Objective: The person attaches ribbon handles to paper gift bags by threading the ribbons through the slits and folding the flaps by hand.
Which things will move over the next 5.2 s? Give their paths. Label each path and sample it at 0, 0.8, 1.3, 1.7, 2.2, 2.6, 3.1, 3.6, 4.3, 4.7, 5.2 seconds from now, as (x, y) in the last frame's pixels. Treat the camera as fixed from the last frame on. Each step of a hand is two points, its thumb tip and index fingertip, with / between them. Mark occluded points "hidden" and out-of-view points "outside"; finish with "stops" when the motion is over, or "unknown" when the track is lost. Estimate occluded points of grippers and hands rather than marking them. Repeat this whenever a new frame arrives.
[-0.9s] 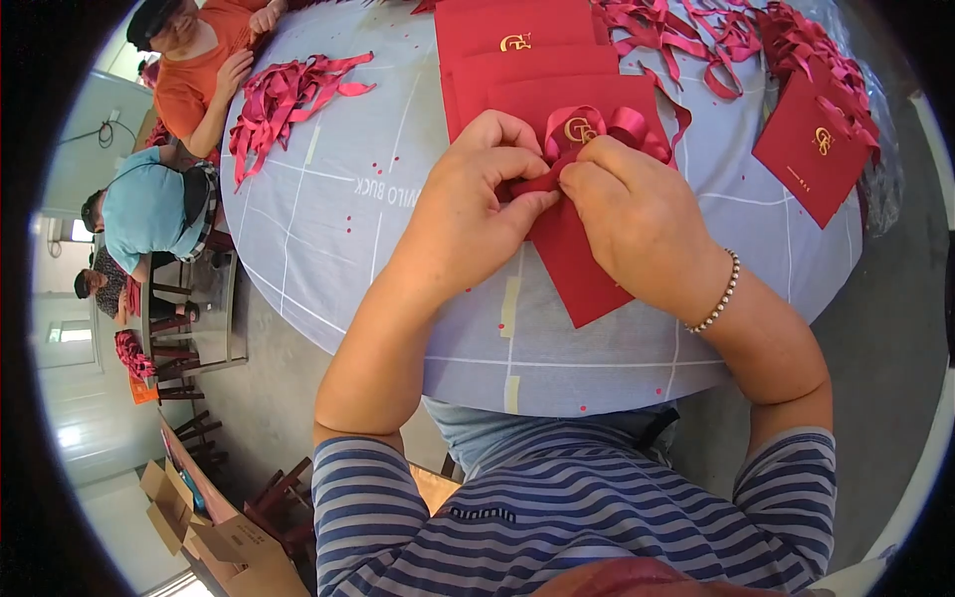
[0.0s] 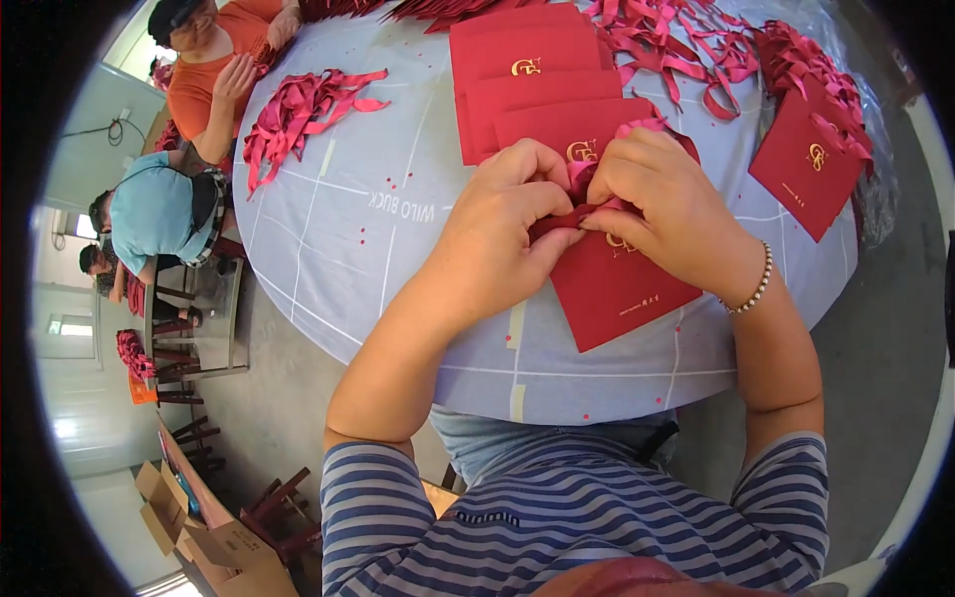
red paper gift bag with gold logo: (618, 276) (605, 311) (623, 322) (612, 333) (613, 332) (616, 330) (604, 327) (615, 334) (616, 343) (615, 344) (638, 349)
pink satin ribbon: (588, 182) (594, 257) (604, 279) (593, 283) (589, 303) (602, 292) (622, 305) (620, 310) (604, 323) (608, 313) (614, 299)
left hand: (565, 237)/(561, 218) (545, 281)/(556, 280) (547, 288)/(571, 282) (533, 300)/(566, 296) (549, 293)/(566, 293) (546, 298)/(564, 292) (543, 263)/(551, 248) (550, 311)/(578, 296) (556, 313)/(582, 303) (556, 315)/(580, 312) (523, 280)/(534, 267)
right hand: (597, 222)/(605, 196) (580, 281)/(590, 256) (605, 301)/(609, 265) (588, 301)/(612, 270) (594, 312)/(602, 276) (593, 286)/(609, 272) (601, 290)/(625, 282) (596, 290)/(609, 283) (610, 339)/(611, 294) (588, 333)/(616, 291) (586, 303)/(627, 269)

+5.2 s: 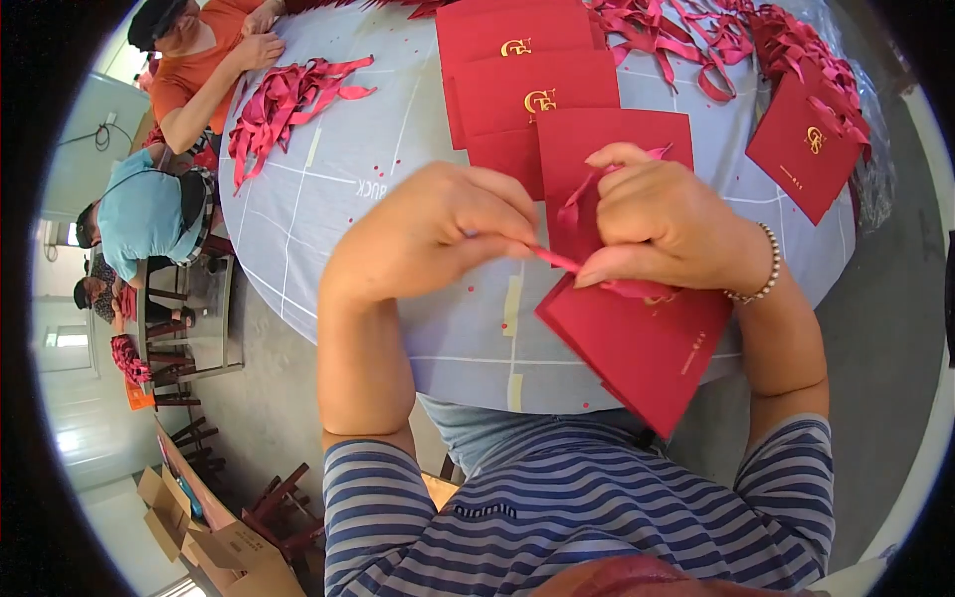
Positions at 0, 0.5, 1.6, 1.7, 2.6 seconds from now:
red paper gift bag with gold logo: (639, 336) (595, 285) (557, 271) (555, 267) (547, 263)
pink satin ribbon: (612, 284) (591, 271) (588, 190) (597, 182) (579, 165)
left hand: (517, 266)/(528, 252) (455, 157)/(475, 125) (516, 217)/(530, 202) (509, 210)/(519, 197) (519, 183)/(514, 200)
right hand: (583, 288)/(624, 252) (576, 212)/(599, 181) (658, 155)/(646, 127) (673, 146)/(662, 107) (672, 126)/(657, 106)

